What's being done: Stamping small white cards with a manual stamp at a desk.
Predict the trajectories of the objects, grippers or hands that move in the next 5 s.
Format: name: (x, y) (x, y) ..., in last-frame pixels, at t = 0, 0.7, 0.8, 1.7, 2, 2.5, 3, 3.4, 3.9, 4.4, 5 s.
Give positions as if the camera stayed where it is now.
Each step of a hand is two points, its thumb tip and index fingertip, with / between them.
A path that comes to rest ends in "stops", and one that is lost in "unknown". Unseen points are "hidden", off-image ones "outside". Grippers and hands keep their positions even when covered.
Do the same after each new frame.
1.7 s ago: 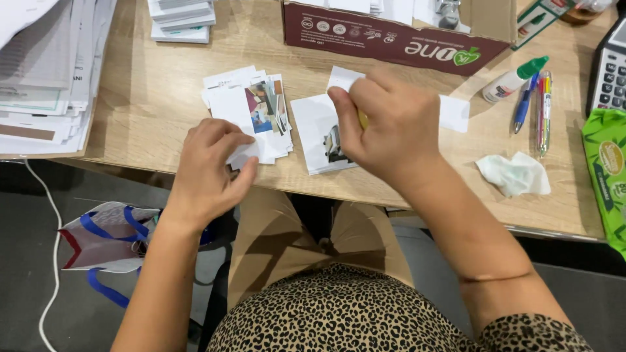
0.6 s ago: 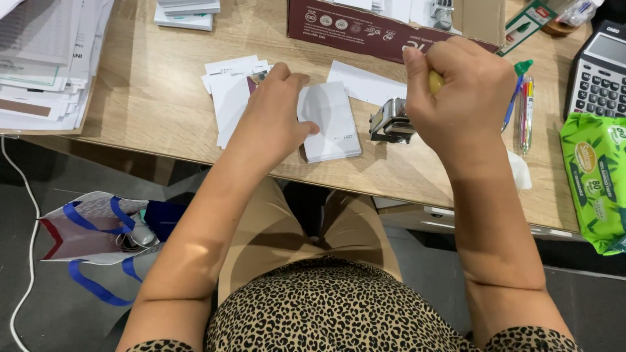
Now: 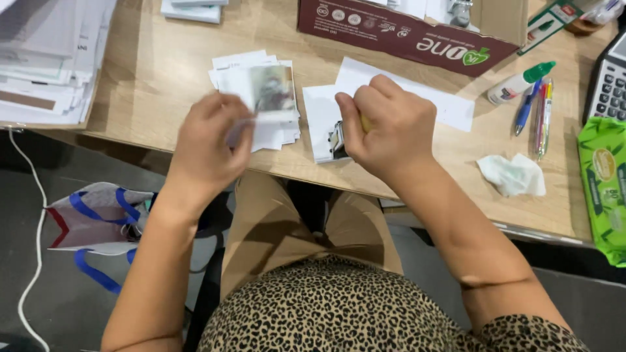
metal numbering stamp with yellow handle: (341, 137) (420, 129) (420, 130) (421, 136) (392, 128) (345, 135) (406, 125) (372, 131) (358, 135) (419, 127) (415, 134)
white card with greenish picture: (266, 94) (247, 89) (247, 89) (247, 89) (247, 89) hidden hidden hidden hidden hidden hidden
white card with faint print: (322, 121) (322, 121) (322, 121) (350, 124) (344, 107) (262, 105) (248, 91) hidden hidden hidden hidden
white card with gray, blue and brown picture: hidden hidden hidden hidden hidden (324, 121) (343, 119) (336, 91) (259, 104) (249, 93) (249, 93)
left hand: (249, 119)/(253, 120) (333, 135)/(326, 85) (335, 136)/(328, 79) (331, 133)/(367, 96) (320, 104)/(358, 64) (281, 142)/(270, 120) (332, 123)/(320, 93) (313, 73)/(327, 56) (263, 139)/(268, 125) (340, 157)/(332, 78) (330, 116)/(333, 81)
right hand: (342, 96)/(363, 123) (449, 62)/(480, 113) (447, 66)/(474, 115) (444, 71)/(472, 116) (405, 59)/(427, 105) (343, 92)/(365, 116) (429, 56)/(462, 103) (381, 71)/(401, 107) (359, 74)/(367, 100) (446, 58)/(473, 106) (432, 68)/(454, 112)

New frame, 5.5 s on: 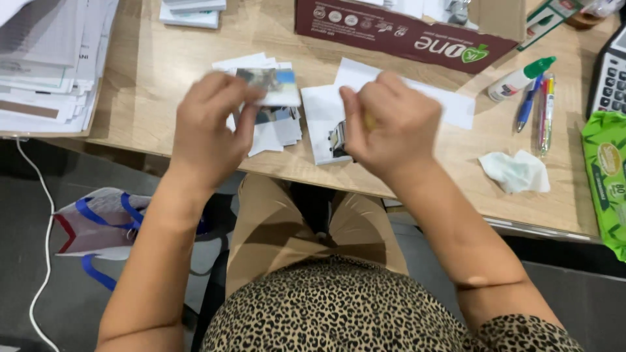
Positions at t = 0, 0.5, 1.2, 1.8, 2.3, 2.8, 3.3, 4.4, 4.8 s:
metal numbering stamp with yellow handle: (341, 137) (416, 66) (375, 118) (376, 107) (409, 89) (339, 140) (406, 83) (352, 135) (415, 84)
white card with dark and sky-blue picture: (266, 88) (238, 86) hidden hidden hidden hidden hidden hidden hidden
white card with dark picture: (321, 122) (321, 122) (308, 75) (241, 91) (241, 91) hidden hidden hidden hidden
white card with yellow and gray picture: hidden hidden (334, 121) (334, 121) (337, 125) (266, 97) (243, 93) hidden hidden
white card with print and yellow strip: hidden hidden hidden hidden hidden (322, 125) (322, 125) (272, 107) (259, 77)
white card with grayish picture: hidden hidden hidden hidden hidden hidden hidden (330, 121) (343, 123)
left hand: (253, 101)/(260, 98) (329, 123)/(312, 73) (291, 74)/(293, 68) (328, 138)/(309, 83) (329, 124)/(326, 85) (253, 121)/(263, 112) (340, 145)/(322, 78) (288, 149)/(277, 129) (337, 125)/(326, 78)
right hand: (343, 90)/(364, 120) outside/(480, 21) (382, 49)/(400, 84) (383, 19)/(411, 63) (428, 9)/(456, 54) (338, 91)/(360, 118) outside/(457, 49) (353, 79)/(366, 104) outside/(467, 52)

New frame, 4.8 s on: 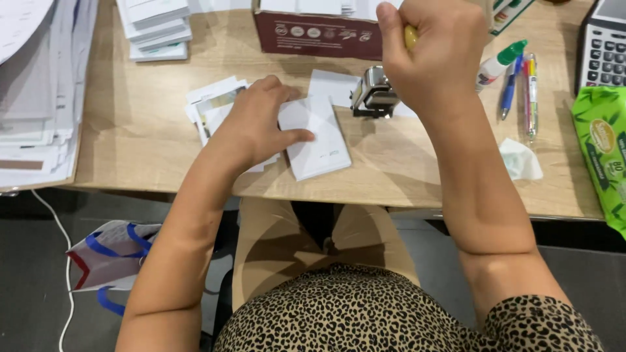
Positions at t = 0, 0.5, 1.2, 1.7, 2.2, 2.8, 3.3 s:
metal numbering stamp with yellow handle: (378, 90) (354, 123) (358, 108) (389, 96) (312, 159) (379, 95) (338, 139)
white card with grayish picture: (315, 137) (304, 118) (232, 113) (213, 118) hidden hidden hidden
white card with blue and beige picture: hidden (327, 161) (327, 161) (313, 138) (234, 120) (217, 116) hidden
small white card: hidden hidden hidden hidden (292, 141) (292, 141) (300, 114)
left hand: (312, 138)/(297, 93) (280, 104)/(287, 95) (292, 154)/(272, 116) (308, 143)/(301, 100) (216, 142)/(226, 135) (311, 155)/(297, 97) (269, 107)/(273, 100)
right hand: (385, 4)/(422, 53) (351, 52)/(370, 89) (362, 33)/(395, 76) (403, 14)/(436, 64) (308, 108)/(329, 132) (392, 17)/(422, 61) (340, 74)/(361, 103)

